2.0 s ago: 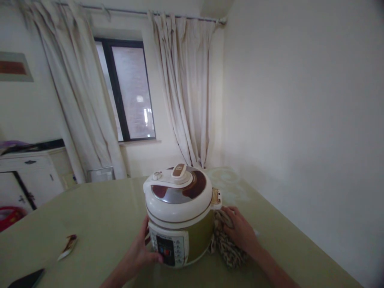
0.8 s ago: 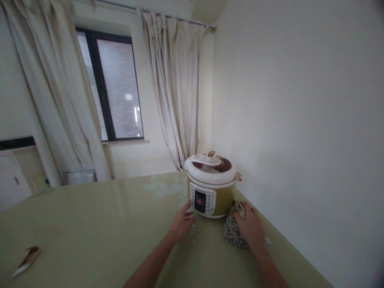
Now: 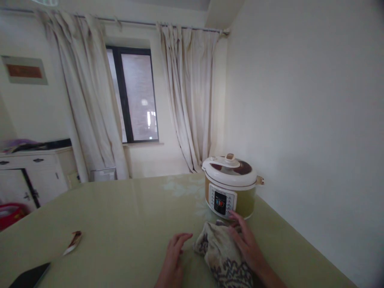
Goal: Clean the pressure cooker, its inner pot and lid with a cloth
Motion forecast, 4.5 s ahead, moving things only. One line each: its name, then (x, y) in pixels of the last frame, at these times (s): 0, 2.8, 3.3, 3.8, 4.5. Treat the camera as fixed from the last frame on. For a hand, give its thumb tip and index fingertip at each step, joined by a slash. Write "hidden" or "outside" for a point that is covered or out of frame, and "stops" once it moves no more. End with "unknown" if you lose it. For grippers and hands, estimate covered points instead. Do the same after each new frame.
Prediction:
white and green pressure cooker: (230, 189) hidden (157, 220) (159, 221) (155, 223)
patterned beige cloth: (222, 256) (194, 273) (224, 235) (181, 179) (170, 207)
right hand: (231, 224)/(229, 212) outside/(198, 258) (227, 238)/(223, 205) (173, 177)/(172, 166) (168, 200)/(168, 180)

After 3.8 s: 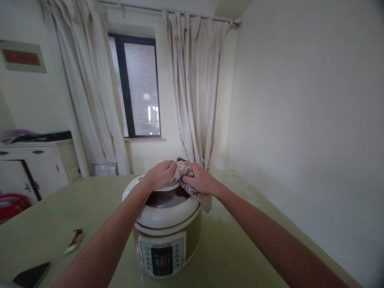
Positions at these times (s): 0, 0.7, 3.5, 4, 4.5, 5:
patterned beige cloth: (189, 180) (181, 213) (166, 219) (191, 195) (191, 198) (191, 201)
left hand: (175, 163)/(177, 168) (177, 168)/(182, 160) (177, 237)/(174, 217) (189, 190)/(187, 174) unknown
right hand: (180, 177)/(179, 166) (180, 205)/(178, 182) (158, 169)/(159, 169) unknown

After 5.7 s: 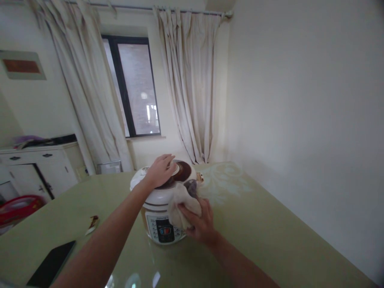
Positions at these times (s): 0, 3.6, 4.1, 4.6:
patterned beige cloth: (183, 205) (165, 205) (174, 183) (188, 175)
right hand: (181, 224)/(176, 207) (159, 224)/(161, 208) (162, 200)/(168, 187) (181, 171)/(183, 164)

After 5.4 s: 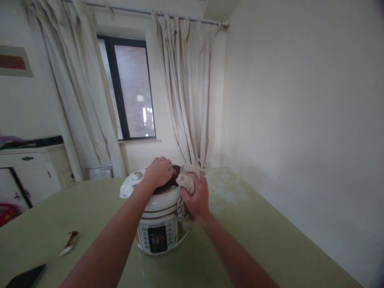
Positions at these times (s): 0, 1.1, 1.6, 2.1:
patterned beige cloth: (188, 188) (193, 185) (191, 224) (195, 222)
right hand: (179, 189)/(183, 179) (192, 169)/(192, 169) (190, 219)/(191, 208) (194, 199)/(189, 198)

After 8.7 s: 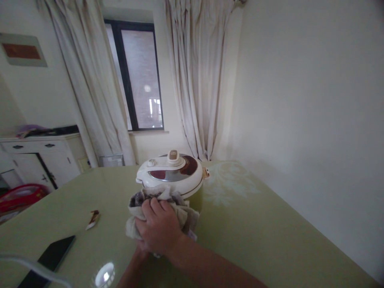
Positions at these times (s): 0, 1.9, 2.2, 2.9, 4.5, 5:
patterned beige cloth: (162, 213) (208, 199) (202, 217) (160, 223) (155, 194) (158, 191)
right hand: (133, 236)/(142, 220) (206, 178)/(199, 182) (206, 198)/(204, 191) (133, 237)/(136, 233) (126, 196)/(124, 190) (122, 198)/(120, 201)

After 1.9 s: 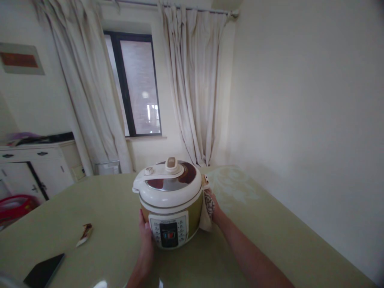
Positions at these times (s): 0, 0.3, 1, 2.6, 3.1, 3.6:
patterned beige cloth: (208, 208) (202, 228) (157, 235) (152, 204) (155, 200) hidden
right hand: (205, 185)/(198, 189) (205, 206)/(203, 199) (127, 253)/(131, 248) (121, 208)/(119, 201) (117, 210)/(115, 213) unknown

